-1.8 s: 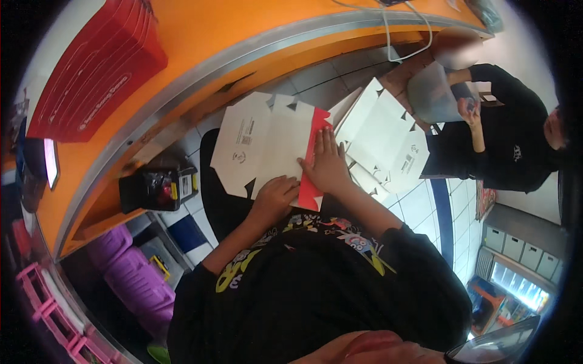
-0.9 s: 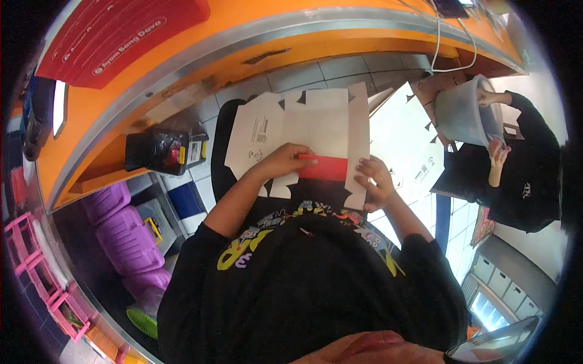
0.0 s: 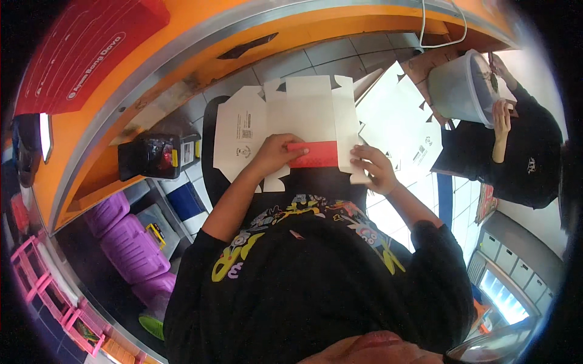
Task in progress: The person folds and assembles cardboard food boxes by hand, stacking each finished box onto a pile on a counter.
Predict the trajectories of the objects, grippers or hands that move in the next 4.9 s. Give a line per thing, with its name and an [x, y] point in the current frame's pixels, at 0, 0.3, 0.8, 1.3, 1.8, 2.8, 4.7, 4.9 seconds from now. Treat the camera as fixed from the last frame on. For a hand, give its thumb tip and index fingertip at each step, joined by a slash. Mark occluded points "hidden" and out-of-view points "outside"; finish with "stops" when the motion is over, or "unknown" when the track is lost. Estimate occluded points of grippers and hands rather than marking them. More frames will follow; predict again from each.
red and white cardboard food box: [296, 126] [295, 121] [295, 120] [310, 122] [305, 127] [252, 92] [275, 114] [306, 111]
left hand: [307, 151]/[302, 149] [305, 149]/[302, 147] [306, 148]/[299, 145] [304, 141]/[302, 141] [279, 140]/[276, 138] [242, 117]/[231, 97] [289, 142]/[295, 125] [306, 172]/[327, 166]
right hand: [356, 175]/[354, 162] [353, 159]/[357, 151] [350, 148]/[359, 143] [339, 149]/[350, 145] [312, 143]/[329, 129] [284, 167]/[279, 143] [303, 136]/[306, 108] [329, 84]/[351, 46]

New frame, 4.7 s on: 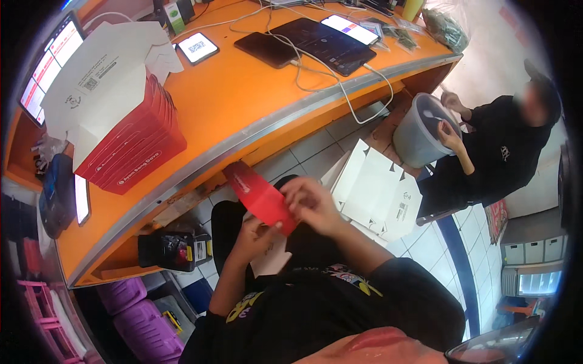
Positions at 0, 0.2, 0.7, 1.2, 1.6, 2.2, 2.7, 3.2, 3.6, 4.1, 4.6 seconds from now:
red and white cardboard food box: [262, 207] [286, 202] [289, 210] [261, 218] [254, 214] [249, 200] [285, 213] [288, 210] [283, 219] [279, 227] [299, 214]
left hand: [276, 227]/[279, 214] [297, 250]/[312, 241] [297, 250]/[309, 246] [280, 222]/[281, 206] [254, 209]/[257, 197] [284, 222]/[287, 205] [275, 249]/[281, 243] [264, 219]/[250, 199] [266, 226]/[263, 212] [268, 234]/[262, 219] [286, 223]/[266, 196]
right hand: [283, 219]/[282, 200] [295, 179]/[306, 145] [334, 192]/[318, 171] [302, 235]/[283, 220] [303, 228]/[294, 206] [277, 234]/[277, 201] [303, 201]/[304, 193] [304, 193]/[313, 188] [293, 216]/[296, 204] [289, 216]/[290, 212] [338, 197]/[331, 203]

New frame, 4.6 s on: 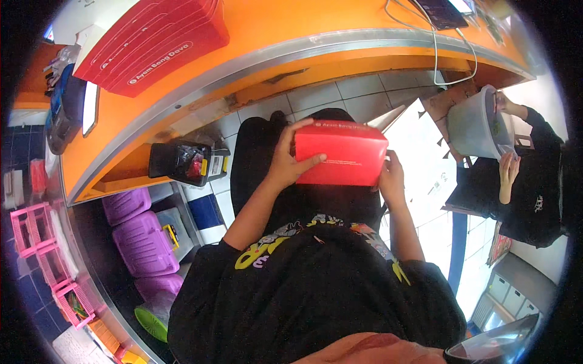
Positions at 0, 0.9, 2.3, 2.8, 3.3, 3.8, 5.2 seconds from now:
red and white cardboard food box: [340, 155] [353, 168] outside outside outside outside outside
left hand: [324, 159]/[311, 123] [298, 161]/[315, 169] outside outside outside outside/[113, 4] [264, 119]/[273, 101]
right hand: [386, 151]/[376, 154] [414, 218]/[396, 195] unknown

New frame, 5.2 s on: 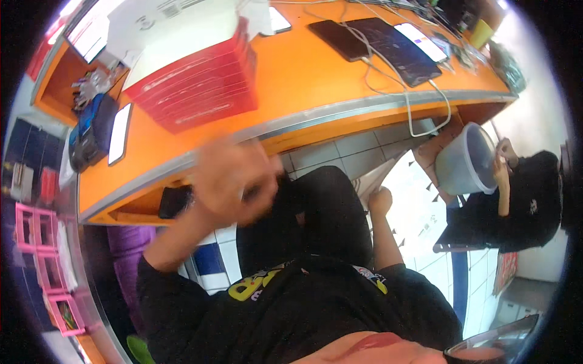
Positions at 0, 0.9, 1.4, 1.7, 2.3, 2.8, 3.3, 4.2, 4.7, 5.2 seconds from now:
red and white cardboard food box: [408, 207] [456, 220] [345, 215] [324, 214] [312, 212] [312, 204] [287, 204] [285, 196] [280, 190] [273, 206]
left hand: [268, 178]/[275, 166] [310, 227]/[313, 225] [325, 227]/[328, 223] [313, 247]/[309, 240] [308, 247]/[303, 234] [316, 229]/[315, 229] [308, 211]/[310, 204] [285, 211]/[281, 188] [287, 205]/[281, 184] [286, 211]/[284, 196]
right hand: [372, 186]/[381, 190] [465, 234]/[466, 234] [394, 230]/[396, 231] [364, 235]/[366, 228] [354, 255]/[352, 248] [338, 221]/[353, 211] [324, 203]/[327, 189] [307, 231]/[307, 215] [306, 220]/[303, 196] [310, 226]/[300, 211]

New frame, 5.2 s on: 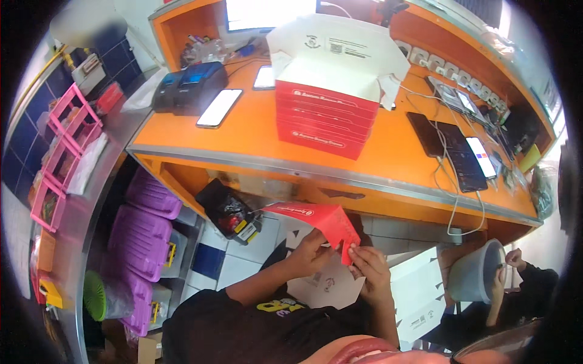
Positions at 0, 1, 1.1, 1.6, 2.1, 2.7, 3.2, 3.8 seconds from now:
red and white cardboard food box: [321, 241] [333, 234] [331, 237] [339, 248] [321, 239] [331, 233] [345, 259] [355, 249]
left hand: [334, 249]/[341, 236] [349, 266]/[360, 257] [345, 268]/[358, 263] [315, 286]/[334, 294] [345, 247]/[349, 244] [347, 253]/[353, 249] [327, 292]/[337, 286] [329, 255]/[342, 246]
right hand: [350, 269]/[352, 251] [357, 263]/[360, 260] [370, 268]/[366, 271] [373, 259]/[388, 235] [347, 267]/[346, 256] [350, 262]/[356, 246] [364, 255]/[367, 240] [366, 255]/[372, 245]

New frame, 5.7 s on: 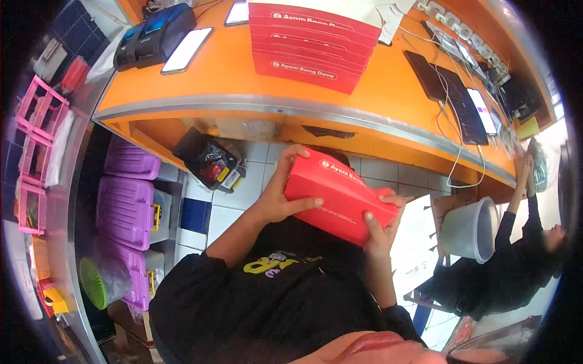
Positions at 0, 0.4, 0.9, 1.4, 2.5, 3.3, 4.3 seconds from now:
red and white cardboard food box: [339, 198] [331, 208] [345, 224] outside outside outside outside
left hand: [321, 203]/[306, 151] [301, 214]/[293, 170] [275, 189]/[286, 200] outside outside outside outside
right hand: [364, 213]/[385, 197] [362, 232]/[382, 217] [386, 319]/[386, 277] outside outside outside outside

